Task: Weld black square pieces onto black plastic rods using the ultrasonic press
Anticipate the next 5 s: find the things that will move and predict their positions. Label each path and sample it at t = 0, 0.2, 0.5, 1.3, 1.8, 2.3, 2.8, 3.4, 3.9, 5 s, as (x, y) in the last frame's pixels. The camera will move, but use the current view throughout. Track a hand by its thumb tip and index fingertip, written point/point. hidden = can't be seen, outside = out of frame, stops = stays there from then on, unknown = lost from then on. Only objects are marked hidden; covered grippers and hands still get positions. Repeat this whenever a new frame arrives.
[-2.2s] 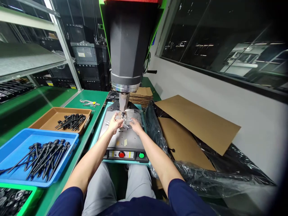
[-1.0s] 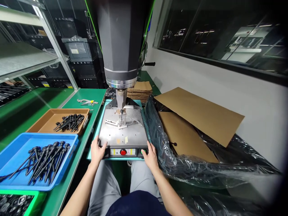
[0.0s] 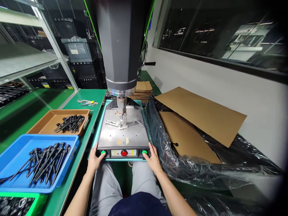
black plastic rod: (122, 114) (122, 114) (122, 114) (122, 114) (123, 112) (126, 135) (117, 141) (108, 151) (109, 145) (109, 148)
clear plastic film: (127, 118) (127, 118) (127, 118) (125, 117) (120, 115) (122, 122) stops
left hand: (104, 152)/(97, 142) (104, 152)/(97, 143) (103, 148)/(98, 141) (123, 117)/(122, 118) (119, 111)/(117, 112) (115, 129)/(112, 126) (117, 151)/(120, 146) (110, 150)/(113, 147) (110, 154)/(113, 153) (110, 163)/(111, 157)
right hand: (145, 152)/(149, 142) (145, 152)/(149, 142) (146, 152)/(148, 143) (125, 122)/(126, 114) (122, 113)/(121, 110) (124, 139)/(124, 133) (115, 144)/(115, 139) (107, 151)/(104, 152) (107, 148)/(106, 145) (103, 150)/(109, 146)

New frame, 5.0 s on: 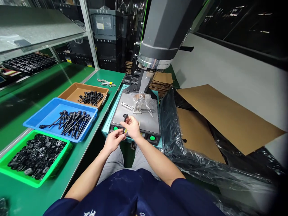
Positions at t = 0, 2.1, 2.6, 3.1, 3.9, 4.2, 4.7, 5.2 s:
black plastic rod: (125, 123) hidden hidden hidden (138, 152) (140, 156) (137, 151) (139, 150)
black square piece: hidden hidden (55, 138) (119, 131) (132, 139) (133, 140) (133, 142) (135, 143)
left hand: (125, 134)/(125, 130) (46, 157)/(46, 157) (56, 138)/(55, 137) (117, 136)/(116, 130) (132, 142)/(131, 136) (133, 142)/(132, 137) (133, 144)/(131, 139) (136, 145)/(134, 140)

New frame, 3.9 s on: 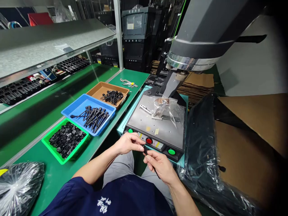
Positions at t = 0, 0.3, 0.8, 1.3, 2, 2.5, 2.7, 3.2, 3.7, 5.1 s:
black plastic rod: (151, 163) (153, 169) (150, 162) (152, 162) (159, 158) (164, 132) (158, 123) (168, 103) (166, 99) (165, 101)
clear plastic film: (166, 109) (166, 109) (166, 109) (166, 109) (166, 109) (164, 106) (166, 105) (164, 102) (162, 100) (173, 104)
black square piece: (145, 148) (146, 149) (146, 150) (149, 152) (157, 142) (165, 121) (158, 113) hidden hidden hidden
left hand: (145, 151)/(145, 144) (146, 151)/(146, 145) (146, 153)/(145, 147) (149, 156)/(148, 149) (155, 146)/(157, 138) (159, 101)/(155, 105) (163, 100)/(160, 98) (165, 97)/(162, 92) (163, 92)/(160, 89) (163, 102)/(156, 94)
right hand: (145, 155)/(145, 160) (146, 156)/(144, 160) (147, 157)/(144, 159) (149, 160)/(147, 163) (159, 143)/(155, 141) (163, 122)/(163, 120) (155, 114)/(156, 112) (166, 104)/(167, 99) (161, 100)/(164, 96) (183, 103)/(183, 102)

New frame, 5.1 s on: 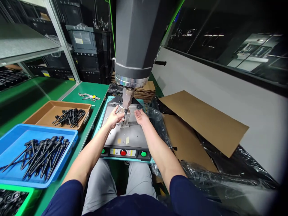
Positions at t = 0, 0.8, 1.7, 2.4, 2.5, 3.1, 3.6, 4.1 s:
clear plastic film: (133, 112) (132, 120) stops
left hand: (125, 114)/(118, 106) (118, 110)/(118, 114) (114, 114)/(110, 111) (107, 119)/(106, 118) (104, 126)/(101, 124) (102, 149)/(99, 139) (103, 150)/(98, 139) (102, 140)/(100, 135)
right hand: (140, 109)/(140, 109) (144, 117)/(145, 116) (142, 119)/(143, 120) (143, 130)/(143, 130) (144, 140)/(145, 138) (145, 154)/(151, 145) (144, 155)/(152, 145) (146, 154)/(150, 146)

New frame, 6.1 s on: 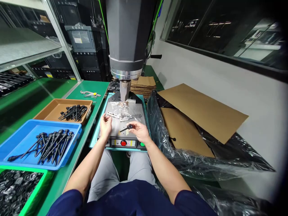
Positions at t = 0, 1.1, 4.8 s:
black plastic rod: (127, 128) (116, 135) (125, 154)
left hand: (114, 117)/(109, 113) (117, 139)/(118, 140) (107, 159)/(107, 148)
right hand: (128, 130)/(128, 125) (113, 137)/(116, 133) unknown

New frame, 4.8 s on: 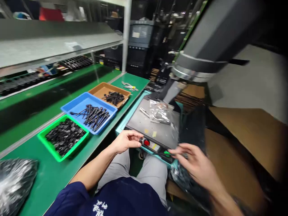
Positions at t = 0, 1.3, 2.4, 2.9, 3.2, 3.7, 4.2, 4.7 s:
black plastic rod: (158, 151) (149, 145) (157, 137) (159, 130) (159, 129) (155, 125) (165, 107) (164, 106)
clear plastic film: (161, 112) (161, 112) (161, 112) (161, 112) (161, 112) (161, 108) (161, 105) (160, 104)
black square piece: (142, 141) (149, 143) (157, 136) (159, 127) (161, 125) (159, 117) (167, 105) hidden
left hand: (140, 146)/(141, 137) (150, 149)/(150, 142) (158, 140)/(158, 134) (155, 127)/(155, 121) (149, 111)/(144, 107) (162, 106)/(158, 105) (164, 98)/(162, 96) (163, 98)/(160, 96)

